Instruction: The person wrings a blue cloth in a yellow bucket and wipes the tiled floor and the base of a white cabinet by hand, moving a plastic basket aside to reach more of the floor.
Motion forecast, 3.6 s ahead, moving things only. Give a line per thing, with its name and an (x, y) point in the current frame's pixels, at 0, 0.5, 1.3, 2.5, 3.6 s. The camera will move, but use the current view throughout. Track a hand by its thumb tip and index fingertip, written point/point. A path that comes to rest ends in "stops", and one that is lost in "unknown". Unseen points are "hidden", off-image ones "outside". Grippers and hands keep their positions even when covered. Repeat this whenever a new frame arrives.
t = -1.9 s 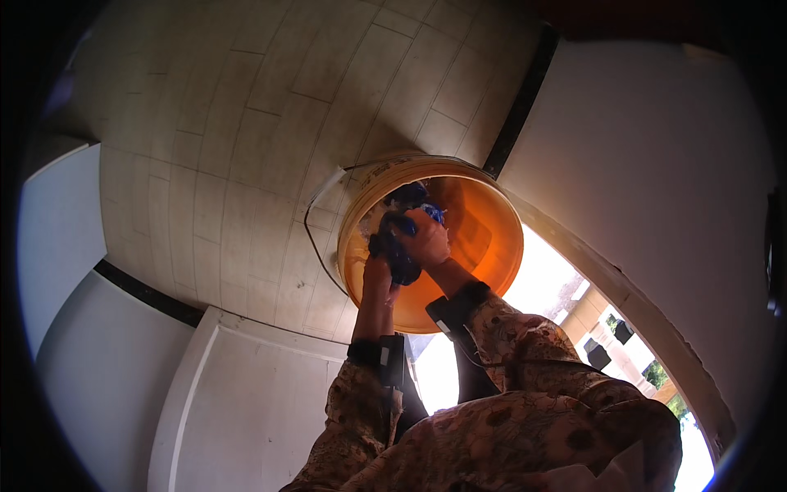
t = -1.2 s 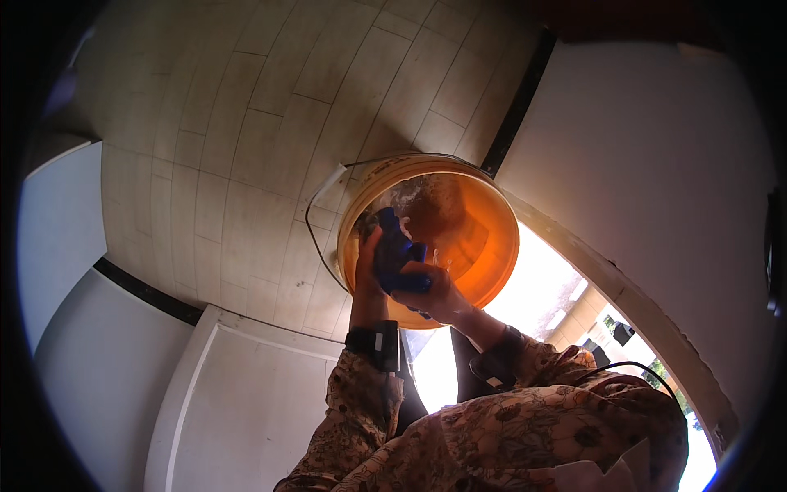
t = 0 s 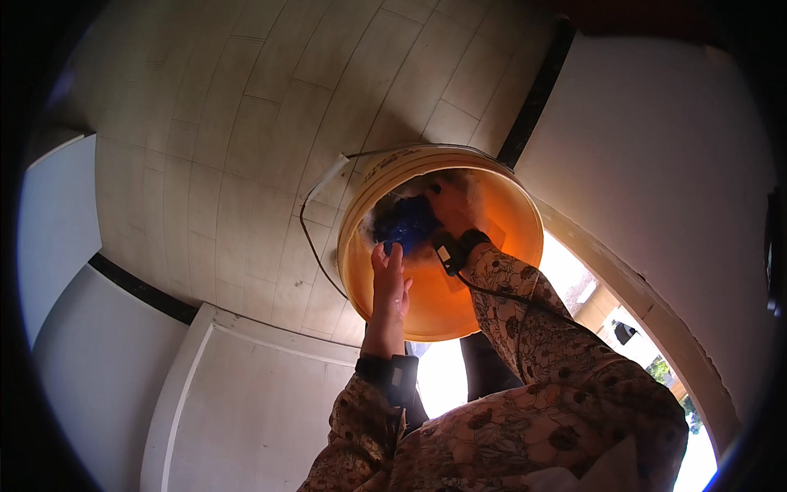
blue cloth: (407, 221) (430, 313) (482, 338) (452, 379) (469, 357)
left hand: (394, 244)/(386, 243) (415, 276)/(427, 268) (406, 322)/(455, 316) (422, 391)/(423, 354) (508, 394)/(510, 392)
right hand: (419, 194)/(427, 183) (448, 383)/(456, 369) (498, 353)/(495, 324) (469, 391)/(468, 372) (462, 327)/(460, 325)

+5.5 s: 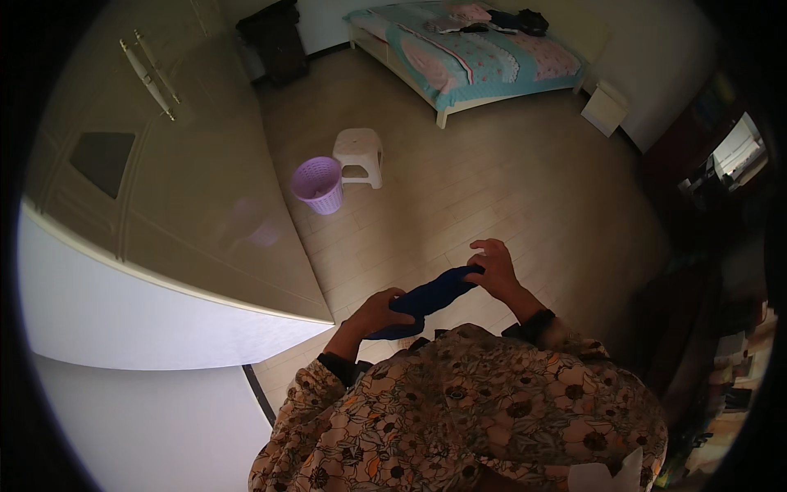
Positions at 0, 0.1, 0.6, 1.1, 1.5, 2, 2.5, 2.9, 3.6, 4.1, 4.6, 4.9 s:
blue cloth: (428, 298) (427, 242) (413, 108) (386, 62) (361, 45) (330, 34) (305, 53) (307, 87) (321, 72) (287, 92) (339, 68) (366, 75)
left hand: (413, 321)/(405, 294) (404, 259)/(402, 240) (381, 122)/(373, 119) (359, 79)/(352, 80) (339, 55)/(332, 57) (311, 42)/(306, 44) (288, 63)/(281, 61) (296, 110)/(289, 111) (292, 106)/(285, 113) stops
right hand: (472, 275)/(473, 262) (479, 237)/(479, 222) (442, 84)/(438, 83) (414, 50)/(408, 47) (383, 31)/(378, 30) (351, 25)/(346, 25) (318, 43)/(316, 40) (307, 87)/(310, 83) (324, 70)/(325, 66) (286, 91)/(287, 93) (341, 64)/(348, 64) (365, 74)/(371, 71)

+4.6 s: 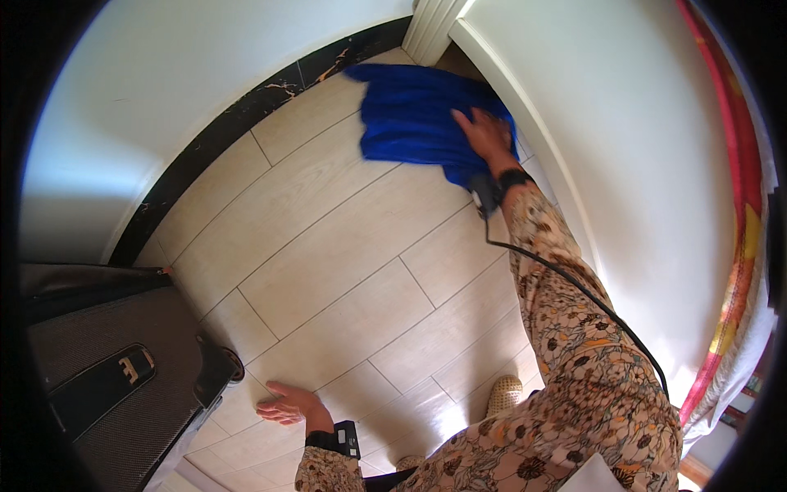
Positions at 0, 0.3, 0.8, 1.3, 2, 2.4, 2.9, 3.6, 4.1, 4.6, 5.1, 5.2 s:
blue cloth: (433, 121) (526, 232) (409, 123) (444, 126) (560, 273) (359, 369) (371, 208) (362, 233) (201, 272) (318, 316) (249, 351) (298, 367)
left hand: (268, 384)/(256, 407) (268, 383)/(259, 405) (265, 386)/(255, 408) (254, 386)/(252, 408) (253, 377)/(252, 402) (254, 367)/(249, 394) (291, 358)/(258, 355) (299, 390)/(290, 407) (304, 387)/(294, 406) (304, 395)/(294, 411) (295, 392)/(284, 406) (286, 397)/(275, 410)
right hand: (453, 119)/(472, 113) (528, 236)/(545, 225) (413, 134)/(418, 109) (473, 116)/(484, 98) (562, 254)/(575, 249) (404, 379)/(393, 359) (348, 215)/(351, 200) (342, 234)/(328, 212) (185, 283)/(174, 265) (336, 302)/(313, 294) (271, 360)/(257, 349) (307, 363)/(290, 351)

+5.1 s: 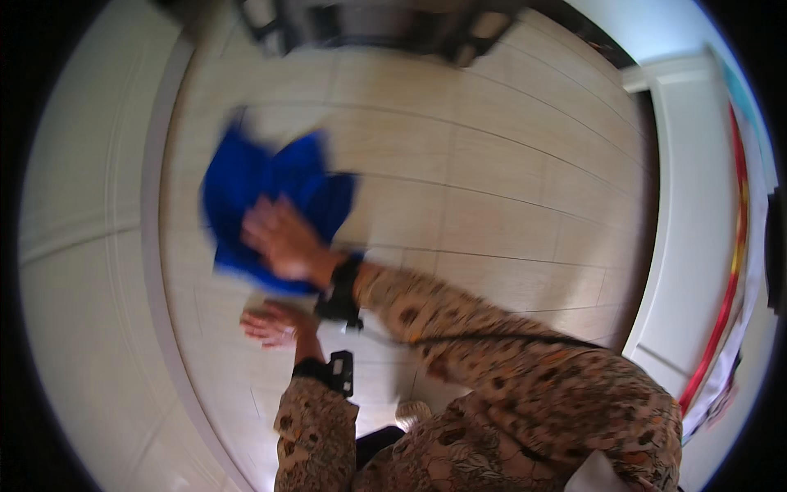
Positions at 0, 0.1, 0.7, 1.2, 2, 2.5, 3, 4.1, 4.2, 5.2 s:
blue cloth: (273, 205) (323, 256) (588, 300) (571, 230) (561, 370) (453, 334) (491, 180) (554, 323) (543, 341) (559, 210)
left hand: (278, 295)/(254, 307) (261, 297)/(239, 307) (238, 240)/(211, 244) (450, 244)/(428, 222) (462, 237)/(447, 215) (286, 262)/(259, 253) (315, 328)/(284, 334) (322, 321)/(278, 315) (322, 320)/(278, 314) (325, 334)/(290, 335)
right hand: (293, 231)/(284, 209) (337, 256)/(325, 230) (581, 321)/(592, 320) (546, 236)/(560, 218) (571, 355)/(580, 357) (470, 344)/(470, 330) (465, 191)/(476, 174) (538, 356)/(547, 342) (528, 373)/(537, 359) (534, 210)/(550, 200)

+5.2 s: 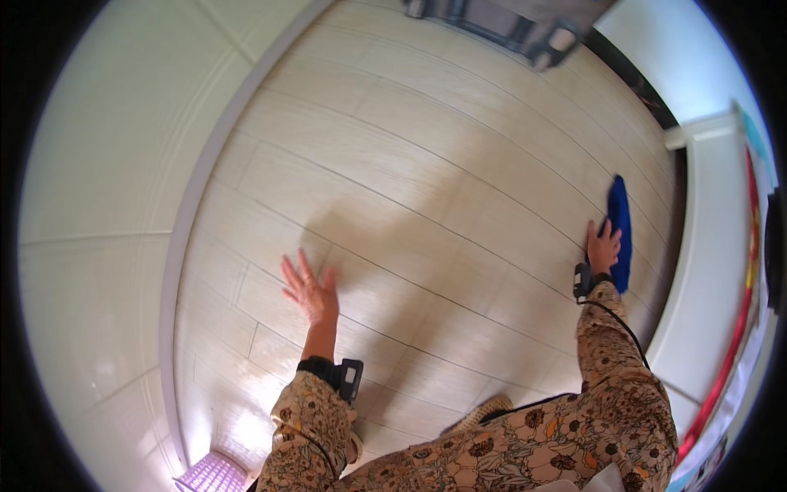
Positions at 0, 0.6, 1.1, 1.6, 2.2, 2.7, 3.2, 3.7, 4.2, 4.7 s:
blue cloth: (619, 232) (342, 169) (580, 260) (644, 279) (609, 127) (563, 178) (316, 243) (466, 114) (263, 213) (286, 185)
left hand: (333, 269)/(295, 252) (319, 283)/(288, 276) (307, 282)/(281, 273) (497, 200)/(480, 167) (498, 207)/(484, 172) (493, 197)/(495, 169) (290, 324)/(267, 320) (259, 300)/(242, 307) (259, 306)/(241, 311) (258, 308)/(238, 303)
right hand: (594, 225)/(610, 222) (326, 235)/(309, 215) (576, 277)/(592, 263) (642, 275)/(650, 280) (581, 132)/(583, 117) (563, 173)/(585, 172) (314, 301)/(304, 279) (418, 95)/(440, 77) (255, 281)/(244, 261) (264, 183)/(270, 154)

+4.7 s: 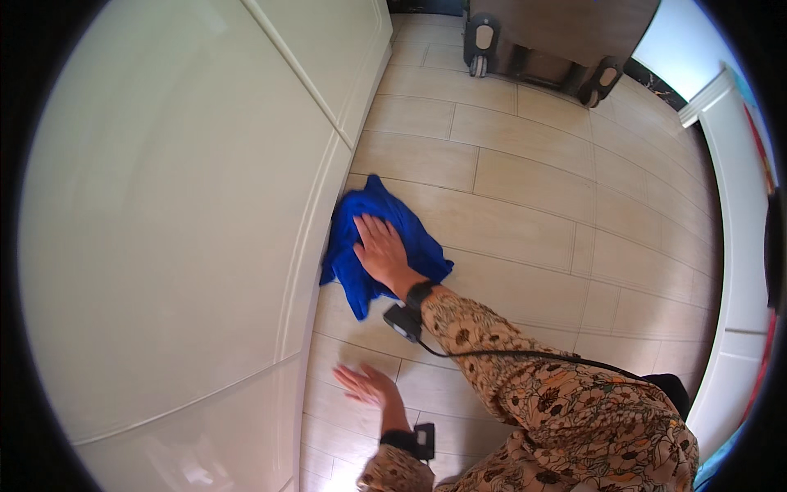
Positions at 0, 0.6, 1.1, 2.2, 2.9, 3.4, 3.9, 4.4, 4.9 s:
blue cloth: (379, 245) (395, 214) (381, 228) (380, 275) (385, 351) (400, 475) (506, 266) (422, 136) (423, 312)
left hand: (362, 365)/(338, 365) (389, 415)/(366, 424) (380, 369)/(352, 377) (378, 388)/(349, 397) (446, 465)/(415, 467) (428, 473)/(407, 474) (415, 376)/(383, 376) unknown
right hand: (356, 247)/(358, 218) (372, 204)/(368, 177) (354, 220)/(356, 191) (363, 291)/(345, 268) (365, 363)/(364, 349) (402, 459)/(387, 454) (470, 267)/(464, 243) (373, 140)/(381, 111) (411, 335)/(388, 325)

